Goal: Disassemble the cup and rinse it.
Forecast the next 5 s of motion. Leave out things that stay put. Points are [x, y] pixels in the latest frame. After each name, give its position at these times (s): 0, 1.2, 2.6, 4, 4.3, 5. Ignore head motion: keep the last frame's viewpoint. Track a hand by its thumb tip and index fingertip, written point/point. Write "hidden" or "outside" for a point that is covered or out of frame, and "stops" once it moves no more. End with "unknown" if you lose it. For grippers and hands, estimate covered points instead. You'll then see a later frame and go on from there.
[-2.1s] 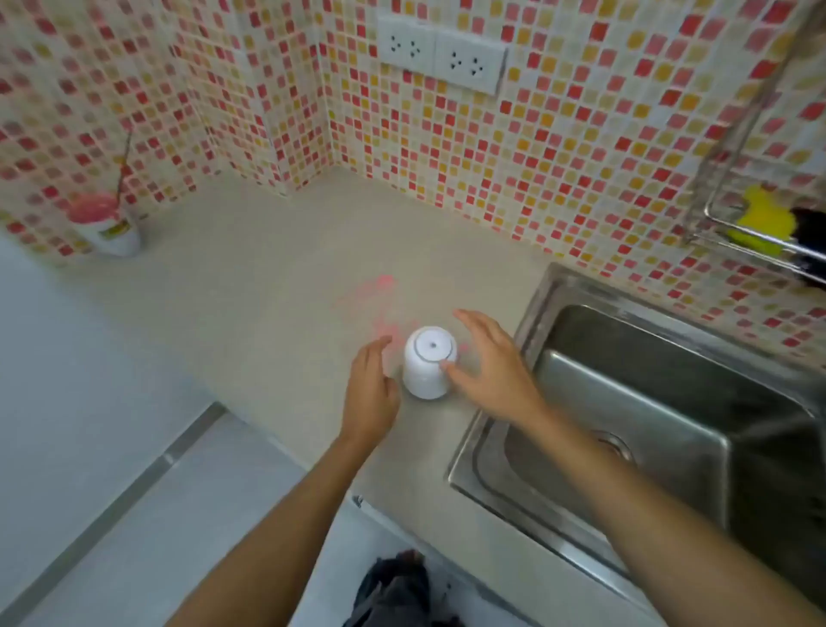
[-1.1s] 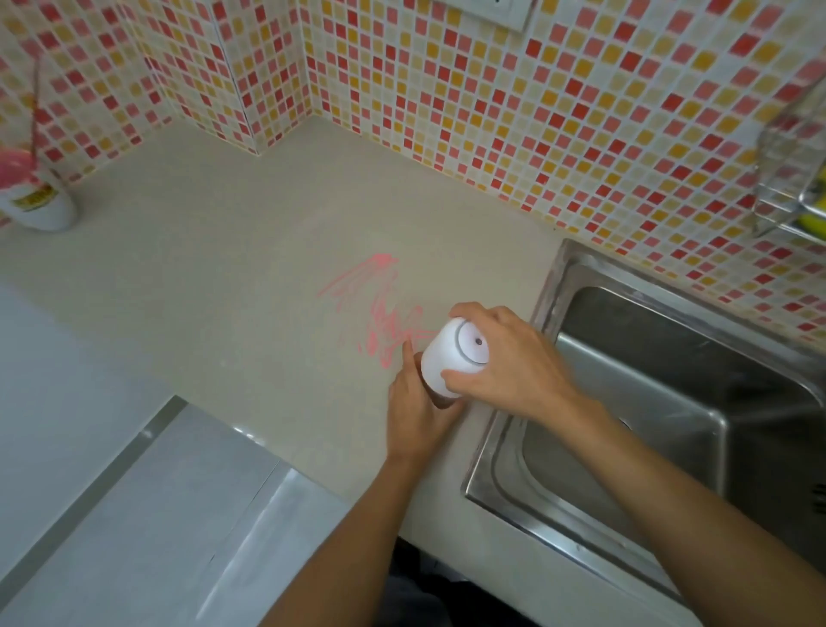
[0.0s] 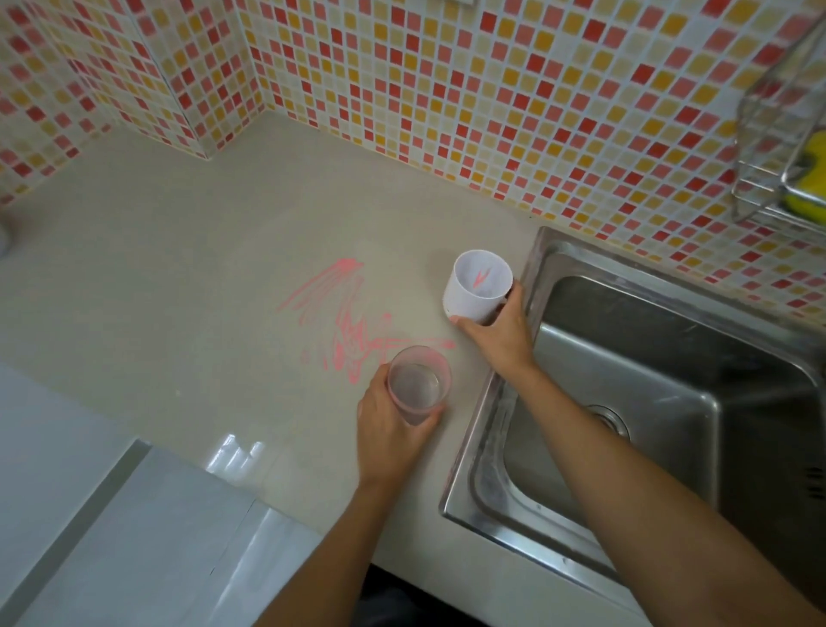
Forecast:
clear plastic cup: [418, 381] [587, 447] outside outside outside outside
left hand: [447, 405]/[401, 363] [585, 471]/[577, 424] outside outside outside outside/[812, 396]
right hand: [450, 319]/[497, 279] [651, 519]/[677, 493] outside outside outside outside

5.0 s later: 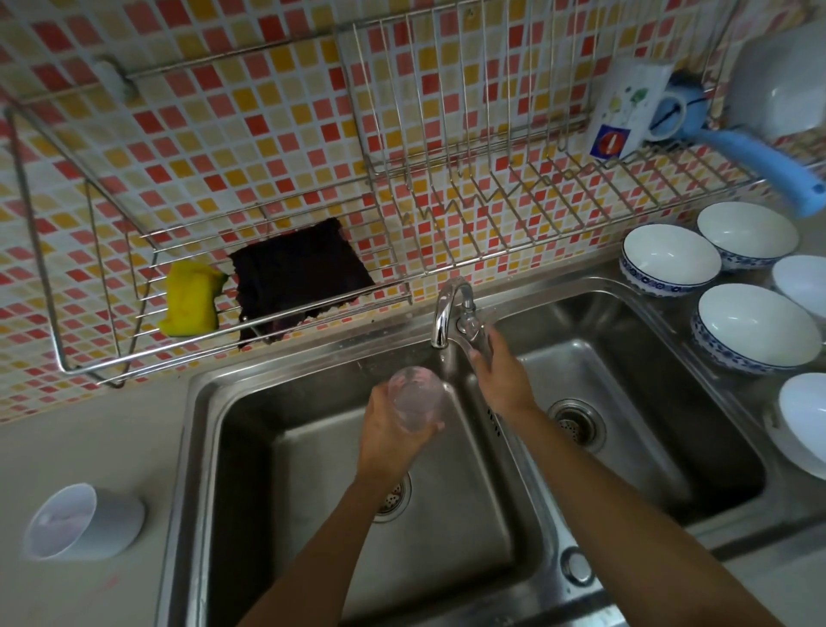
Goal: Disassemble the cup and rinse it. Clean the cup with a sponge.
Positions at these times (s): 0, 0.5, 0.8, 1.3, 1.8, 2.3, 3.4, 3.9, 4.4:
clear plastic cup: [416, 398] [387, 448] [375, 455] [356, 449] [289, 464] [188, 458] [238, 467] [296, 452] [308, 455]
yellow sponge: [191, 297] [191, 297] [191, 297] [191, 297] [191, 297] [175, 289] [257, 487] [319, 483] [324, 478]
left hand: [445, 427]/[400, 388] [386, 478]/[365, 436] [350, 476]/[359, 421] [336, 477]/[342, 416] [308, 494]/[259, 455] [196, 486]/[147, 434] [230, 505]/[218, 443] [287, 484]/[278, 422] [299, 485]/[295, 422]
right hand: [473, 351]/[485, 331] [501, 426]/[490, 379] [502, 426]/[489, 381] [505, 429]/[488, 380] [321, 439]/[304, 400] [155, 328]/[172, 289] [273, 511]/[245, 495] [322, 486]/[298, 472] [340, 474]/[316, 473]

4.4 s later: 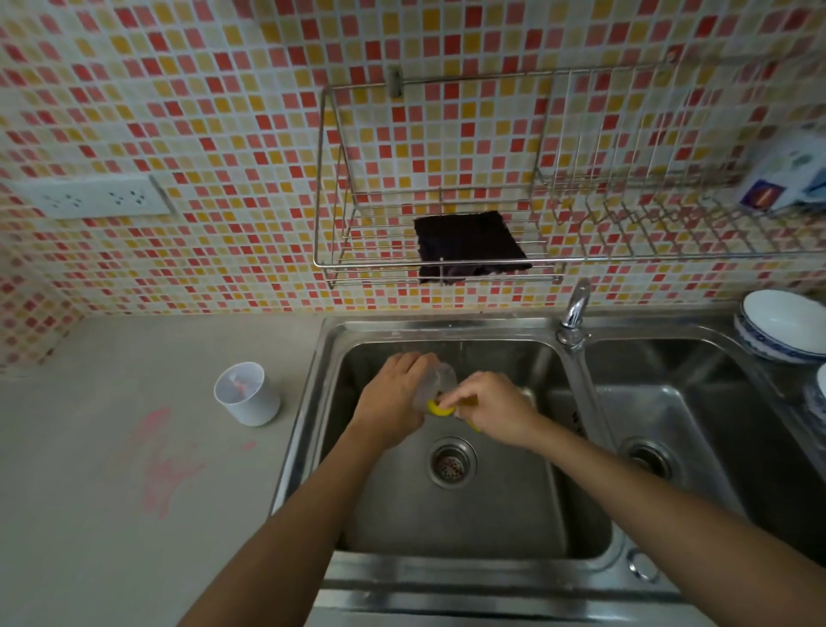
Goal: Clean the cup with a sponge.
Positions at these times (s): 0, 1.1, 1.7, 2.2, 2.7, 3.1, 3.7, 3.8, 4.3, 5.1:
clear plastic cup: [436, 384] [398, 379] [390, 377] [396, 372] [391, 359] [388, 370] [383, 366] stops
yellow sponge: [441, 407] [418, 377] [398, 387] [405, 387] [400, 369] [397, 383] [399, 365] [390, 379] [406, 405] [398, 378]
left hand: [424, 404]/[433, 356] [405, 407]/[404, 354] [388, 404]/[390, 353] [394, 403]/[404, 349] [397, 397]/[388, 333] [385, 395]/[390, 343] [381, 388]/[390, 338] [381, 387]/[388, 338] [382, 399]/[390, 345] [381, 394]/[392, 335]
right hand: [458, 407]/[440, 399] [440, 408]/[412, 394] [407, 407]/[385, 394] [413, 400]/[395, 387] [408, 390]/[395, 375] [411, 395]/[388, 388] [423, 392]/[398, 376] [409, 393]/[379, 376] [386, 390]/[381, 386] [409, 400]/[389, 382]

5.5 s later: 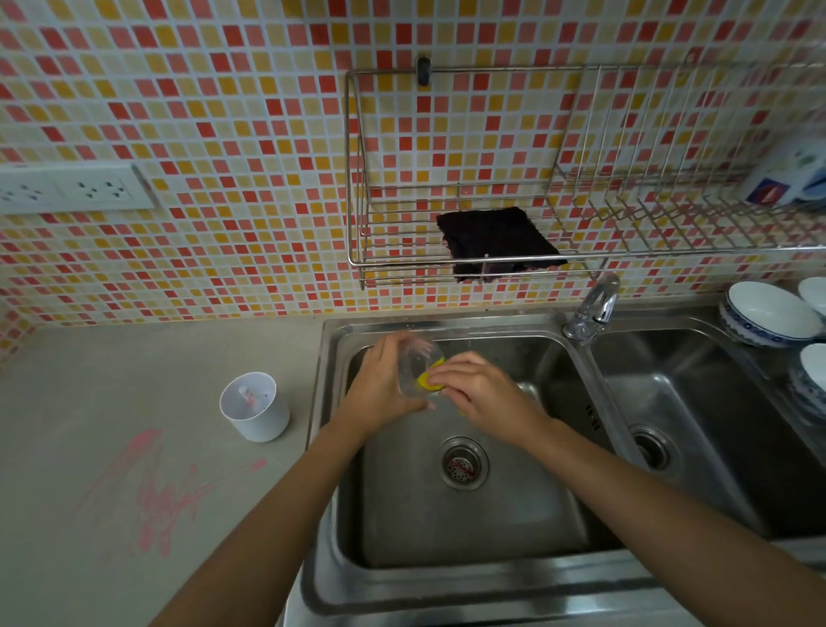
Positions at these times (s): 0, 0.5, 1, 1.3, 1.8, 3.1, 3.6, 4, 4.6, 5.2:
clear plastic cup: [419, 367] [418, 367] [420, 368] [416, 367] [421, 360] [419, 352] [424, 358] [428, 356] [426, 361] [405, 358]
yellow sponge: [431, 376] [438, 362] [437, 370] [436, 369] [425, 386] [437, 352] [429, 369] [445, 392] [437, 359] [450, 259]
left hand: [436, 409]/[415, 339] [420, 396]/[425, 338] [422, 398]/[429, 335] [424, 399]/[425, 338] [430, 394]/[426, 334] [438, 392]/[422, 320] [435, 387]/[433, 327] [429, 388]/[435, 327] [427, 396]/[432, 333] [414, 394]/[402, 325]
right hand: [443, 392]/[426, 378] [463, 392]/[438, 379] [461, 393]/[434, 384] [456, 398]/[430, 381] [434, 386]/[416, 385] [460, 383]/[432, 358] [443, 381]/[421, 373] [441, 378]/[424, 372] [466, 389]/[441, 373] [448, 247]/[447, 237]

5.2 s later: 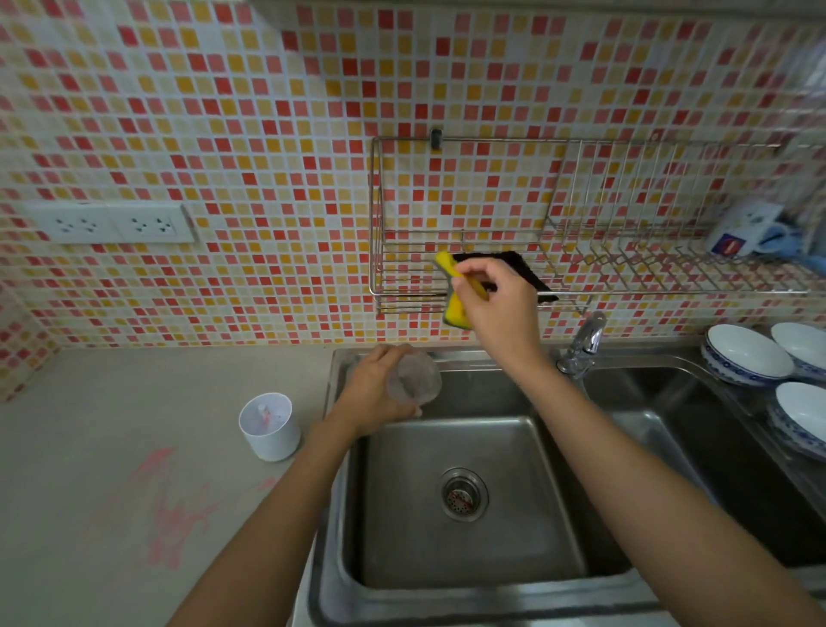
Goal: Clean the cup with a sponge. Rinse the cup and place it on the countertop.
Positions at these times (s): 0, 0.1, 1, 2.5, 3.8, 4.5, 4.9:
clear plastic cup: [414, 379] [414, 374] [456, 395] [580, 398] [565, 402] [569, 400] [520, 444]
yellow sponge: [457, 291] [440, 269] [430, 287] stops
chrome faucet with handle: [582, 345] [582, 345] [582, 345] [565, 348] [563, 348] [568, 347] [574, 348]
left hand: [421, 412]/[412, 349] [422, 408]/[411, 345] [471, 428]/[457, 374] [600, 424]/[570, 381] [585, 428]/[558, 386] [590, 426]/[561, 385] [542, 470]/[509, 423]
right hand: [456, 280]/[455, 272] [441, 253]/[443, 249] [540, 399]/[538, 373] [583, 400]/[559, 372] [561, 382]/[558, 369] [589, 358]/[581, 364] [597, 411]/[588, 406]

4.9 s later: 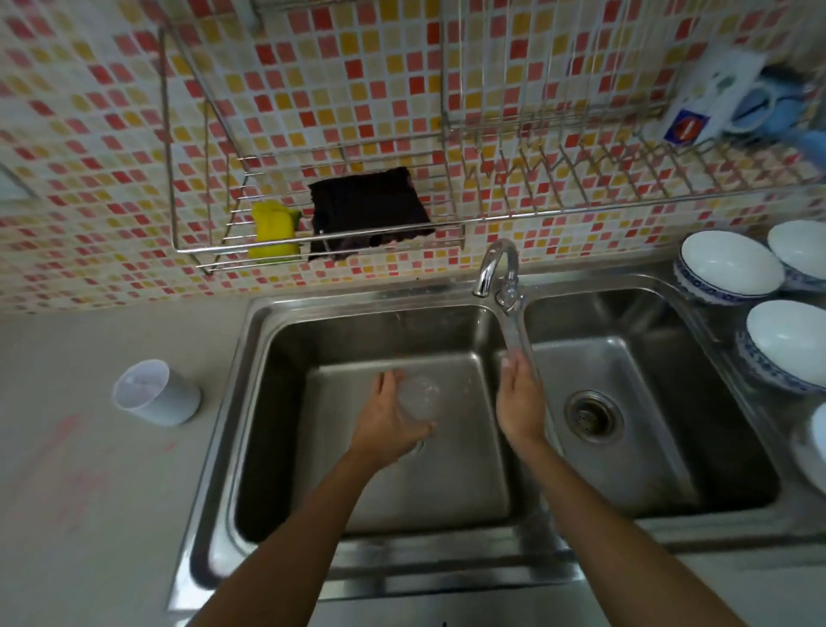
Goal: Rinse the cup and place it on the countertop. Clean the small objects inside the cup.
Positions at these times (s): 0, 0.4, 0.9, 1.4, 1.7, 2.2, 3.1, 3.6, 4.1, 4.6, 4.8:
white plastic cup: [156, 393] [156, 393] [156, 393] [156, 393] [156, 393] [156, 393] [132, 397] [124, 406] stops
clear plastic cup: [416, 399] [390, 467] [329, 442] [210, 469] [122, 488] [97, 495] stops
yellow sponge: [274, 229] [274, 229] [274, 229] [274, 229] [274, 229] [274, 229] [274, 229] [274, 229] [260, 228] [252, 224] [337, 341]
small white and pink stick: [142, 385] [142, 385] [142, 385] [142, 385] [142, 385] [142, 385] [141, 389] [144, 356] [224, 334] [275, 341] [313, 341]
left hand: [437, 427]/[408, 376] [386, 492]/[380, 430] [340, 479]/[379, 442] [279, 478]/[247, 426] [153, 501]/[103, 465] [87, 485]/[65, 450] [132, 398]/[132, 379] [127, 342]/[134, 340] [198, 344]/[194, 339] [253, 352]/[249, 350] [302, 350]/[297, 346]
right hand: [506, 358]/[506, 350] [443, 477]/[464, 448] [441, 484]/[469, 448] [425, 468]/[446, 450] [308, 452]/[326, 431] [167, 440]/[193, 392] [125, 418]/[150, 367] [176, 352]/[179, 309] [253, 222]/[264, 201] [247, 224]/[242, 192] [334, 342]/[323, 316]

